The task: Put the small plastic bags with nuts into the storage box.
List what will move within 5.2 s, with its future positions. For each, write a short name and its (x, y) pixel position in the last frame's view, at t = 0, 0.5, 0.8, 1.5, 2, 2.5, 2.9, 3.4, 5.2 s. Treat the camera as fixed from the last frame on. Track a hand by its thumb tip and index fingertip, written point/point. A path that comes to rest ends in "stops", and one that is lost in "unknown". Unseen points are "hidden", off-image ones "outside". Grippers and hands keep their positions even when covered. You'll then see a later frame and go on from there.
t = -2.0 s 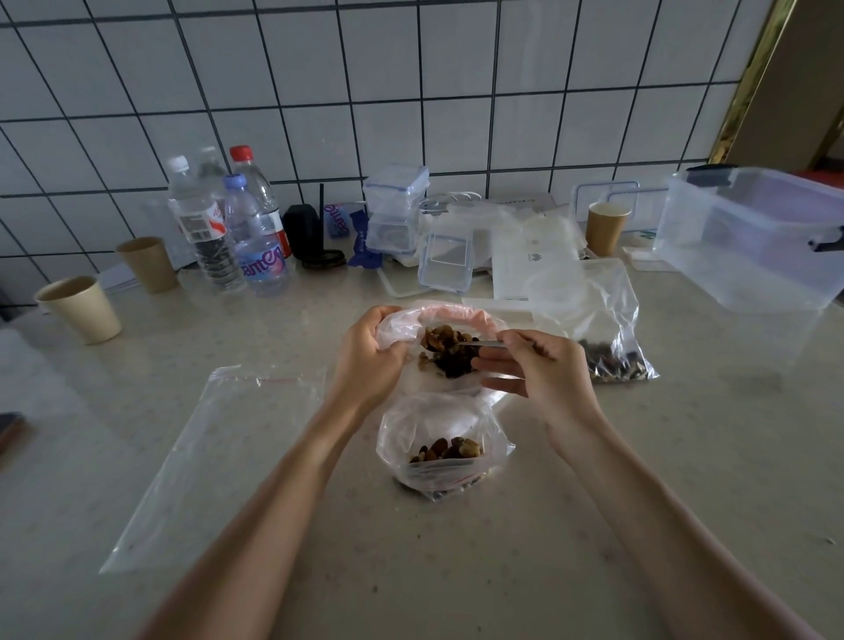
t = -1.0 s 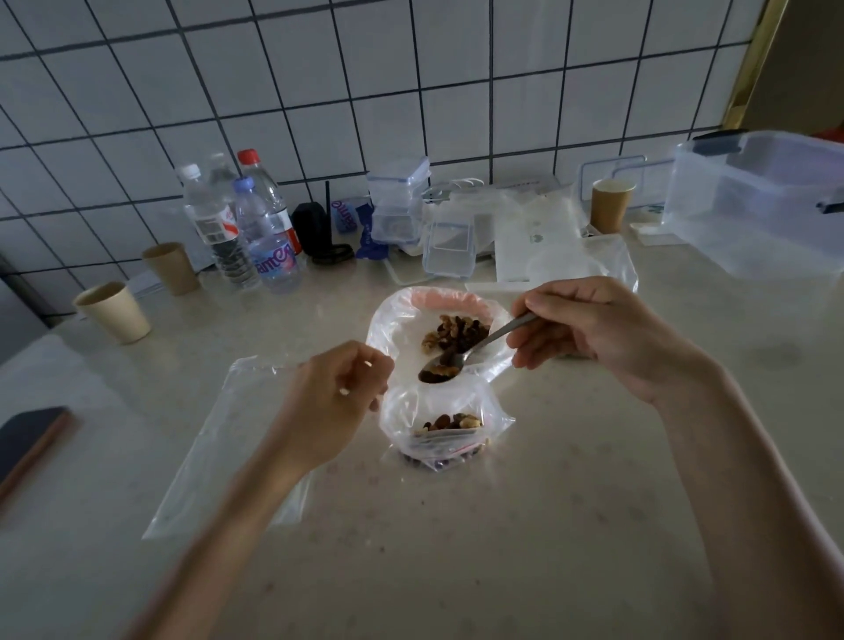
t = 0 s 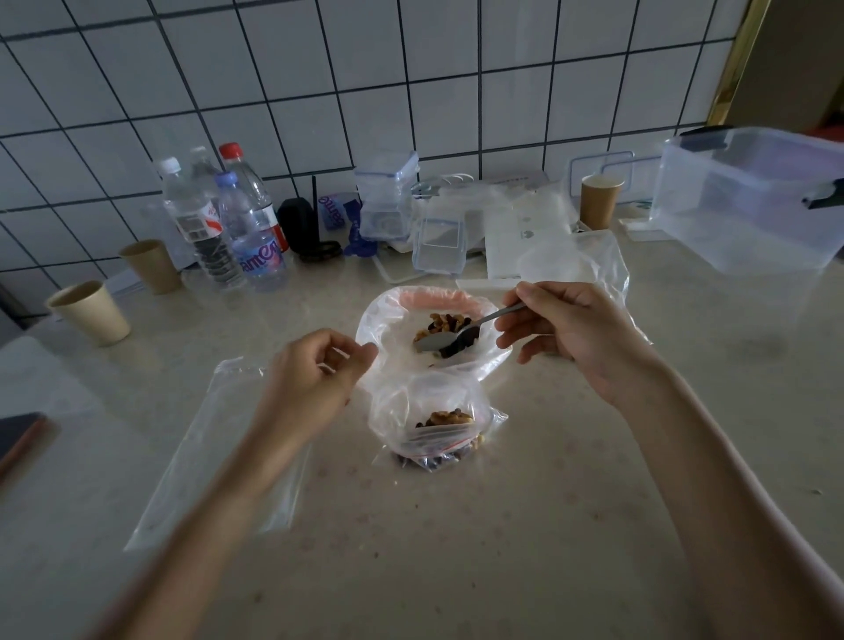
metal spoon: (475, 323) (471, 339) (469, 336) (471, 331) (480, 324) (474, 311) (475, 360) (468, 329) (466, 337)
left hand: (373, 344)/(358, 356) (399, 339)/(398, 346) (403, 336)/(403, 343) (406, 326)/(405, 331) (395, 319)/(395, 325) (380, 327)/(360, 305) (392, 387)/(388, 415) (377, 348)/(349, 367) (414, 344)/(405, 329)
right hand: (521, 288)/(503, 310) (489, 326)/(482, 333) (488, 327)/(479, 330) (488, 331)/(475, 329) (511, 322)/(495, 319) (527, 297)/(509, 300) (518, 327)/(502, 336) (517, 309)/(498, 315) (489, 331)/(475, 337)

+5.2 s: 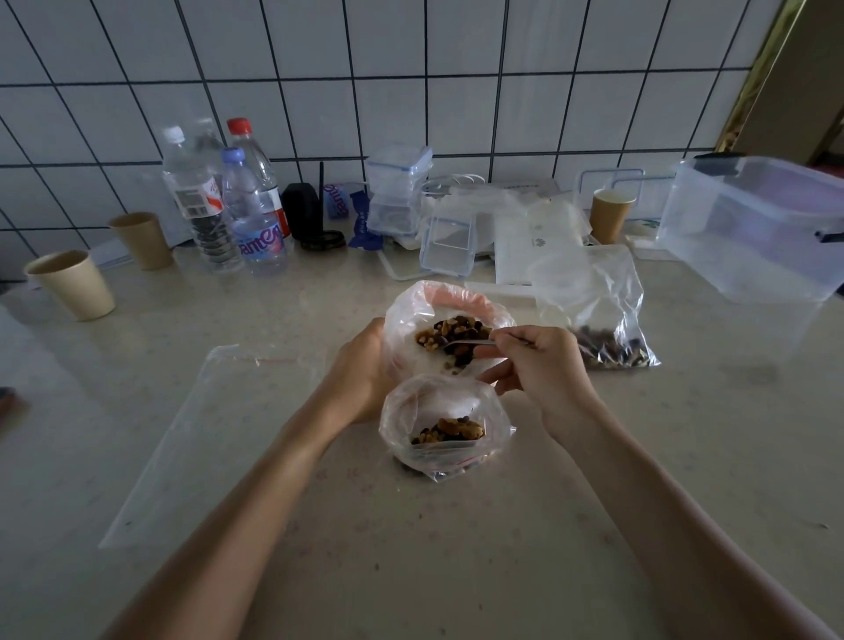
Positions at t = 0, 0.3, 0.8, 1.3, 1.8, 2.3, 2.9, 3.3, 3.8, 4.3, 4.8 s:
metal spoon: (477, 342) (499, 327) (505, 338) (477, 370) (477, 332) (473, 347) (492, 336) (492, 329) (497, 324) (505, 314) (492, 352)
left hand: (423, 345)/(413, 329) (407, 326)/(384, 310) (379, 342)/(368, 347) (400, 376)/(393, 399) (401, 366)/(389, 384) (410, 322)/(373, 314) (406, 317)/(412, 326) (410, 317)/(412, 329) (404, 317)/(407, 323) (380, 331)/(362, 334) (397, 369)/(394, 386)
right hand: (502, 338)/(487, 343) (529, 325)/(515, 325) (562, 315)/(545, 324) (518, 347)/(502, 350) (534, 310)/(514, 318) (511, 327)/(503, 332) (520, 321)/(511, 325) (518, 322)/(504, 324) (539, 315)/(517, 319) (557, 289)/(532, 299) (520, 299)/(508, 327)

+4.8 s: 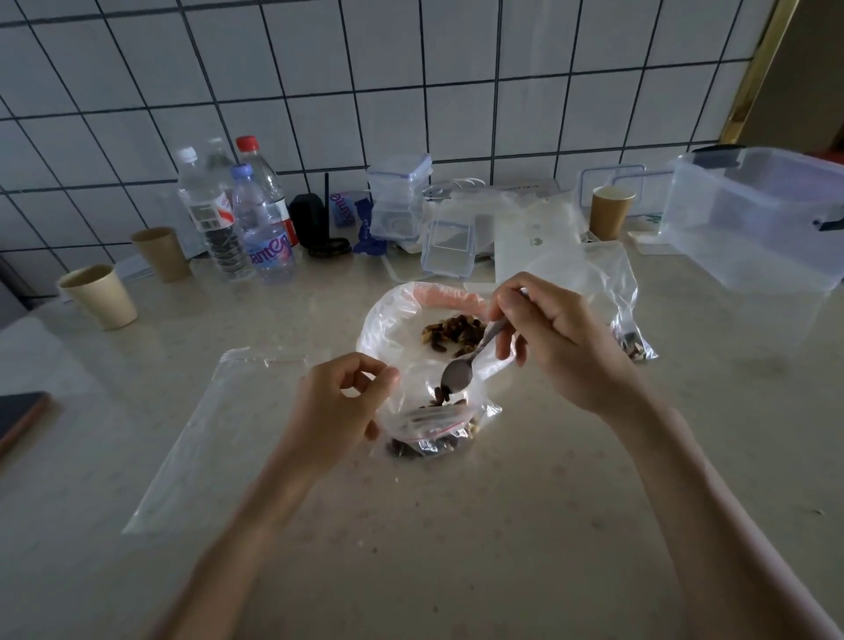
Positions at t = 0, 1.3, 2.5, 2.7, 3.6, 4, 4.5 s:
metal spoon: (480, 347) (473, 347) (486, 341) (491, 334) (495, 335) (492, 340) (488, 335)
left hand: (394, 367)/(391, 382) (421, 359)/(410, 332) (417, 363)/(414, 323) (416, 358)/(411, 318) (418, 358)/(411, 318) (422, 362)/(415, 322) (421, 353)/(414, 326)
right hand: (505, 296)/(494, 322) (502, 315)/(488, 341) (513, 309)/(502, 336) (521, 307)/(505, 329) (527, 307)/(515, 324) (528, 310)/(516, 329) (515, 325)/(501, 328)

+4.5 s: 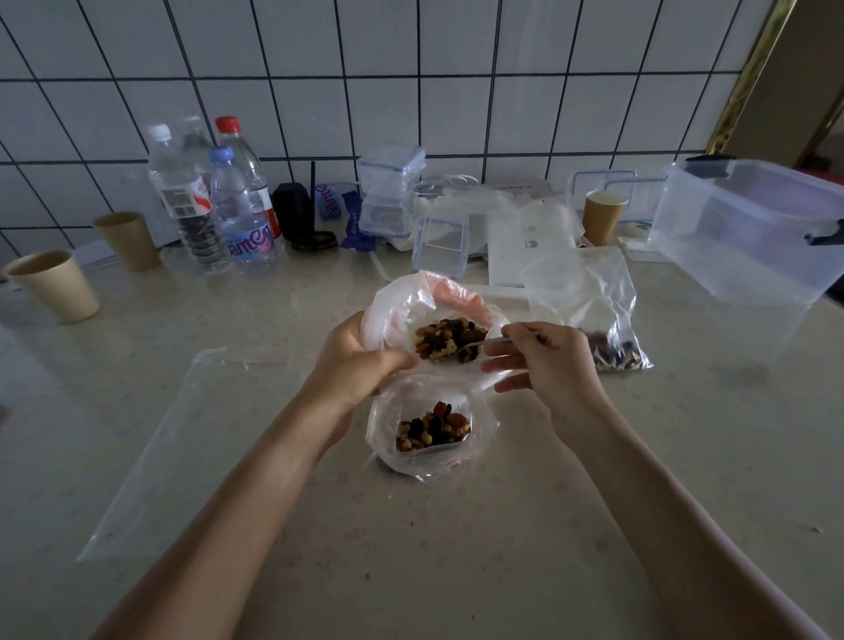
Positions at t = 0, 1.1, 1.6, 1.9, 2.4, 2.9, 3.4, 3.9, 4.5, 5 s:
metal spoon: (488, 342) (497, 339) (466, 353) (492, 324) (487, 361) (492, 366) (497, 366) hidden hidden hidden
left hand: (416, 359)/(409, 329) (399, 382)/(386, 414) (383, 369)/(391, 395) (386, 370)/(391, 392) (394, 370)/(394, 395) (352, 356)/(374, 416) (399, 404)/(402, 401) (385, 391)/(378, 407) (401, 399)/(375, 393) (388, 373)/(365, 387)
right hand: (514, 331)/(499, 333) (542, 288)/(522, 315) (508, 308)/(487, 332) (547, 295)/(526, 313) (526, 350)/(516, 360) (527, 355)/(519, 383) (454, 396)/(460, 419) (473, 395)/(479, 387) (470, 389)/(485, 394) (489, 371)/(497, 383)

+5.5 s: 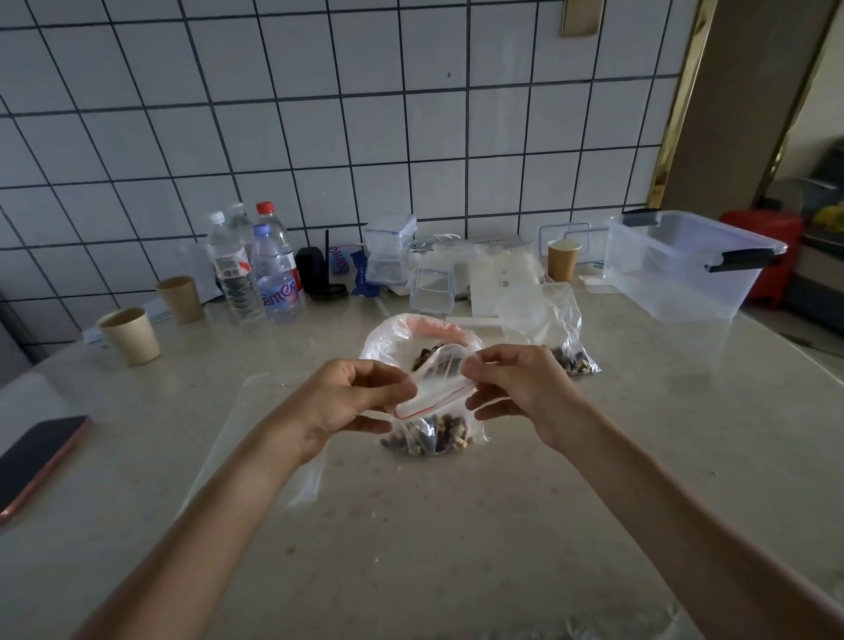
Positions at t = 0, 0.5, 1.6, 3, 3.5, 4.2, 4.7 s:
small clear zip bag of nuts: (433, 402) (423, 396) (422, 395) (432, 401) (435, 399) (428, 418) (426, 420)
left hand: (417, 389)/(412, 386) (393, 347)/(376, 369) (413, 328)/(403, 334) (403, 378)/(404, 370) (368, 363)/(372, 342) (408, 391)/(406, 370) (418, 373)/(380, 378)
right hand: (463, 369)/(465, 372) (466, 358)/(471, 364) (438, 333)/(443, 358) (465, 367)/(447, 369) (476, 364)/(478, 360) (454, 400)/(430, 358) (436, 374)/(440, 360)

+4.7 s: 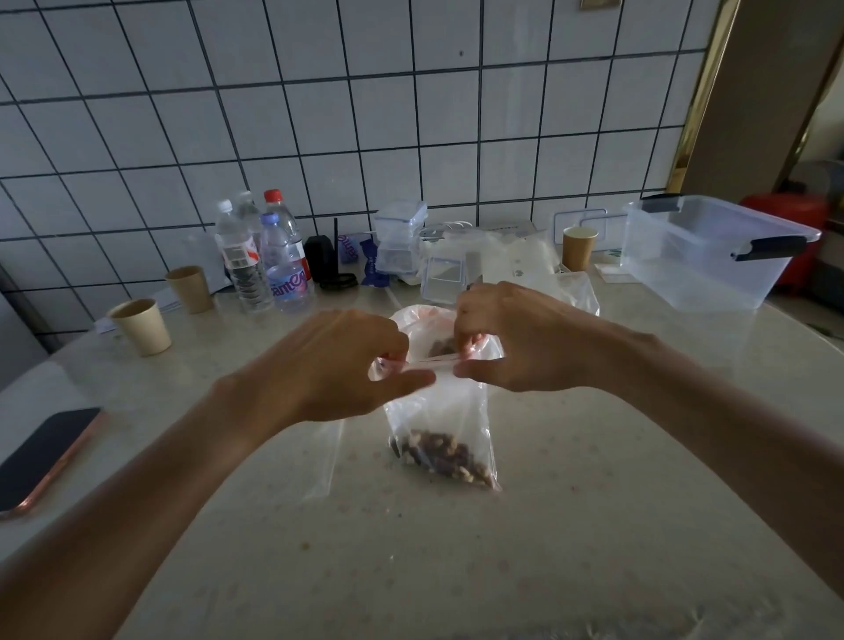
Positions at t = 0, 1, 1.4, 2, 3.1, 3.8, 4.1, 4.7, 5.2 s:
small clear zip bag of nuts: (442, 417) (447, 416) (455, 419) (471, 404) (474, 421) (472, 423) (483, 410) (475, 398) (471, 423)
left hand: (434, 370)/(394, 373) (425, 362)/(411, 346) (455, 366)/(441, 340) (455, 362)/(428, 364) (450, 318)/(434, 355) (457, 353)/(435, 350) (456, 368)/(426, 359) (449, 372)/(424, 354) (459, 384)/(456, 345)
right hand: (452, 370)/(455, 355) (472, 357)/(474, 343) (452, 355)/(437, 347) (471, 358)/(494, 336) (465, 328)/(459, 329) (485, 332)/(477, 329) (494, 348)/(496, 338) (523, 343)/(507, 319) (460, 374)/(473, 374)

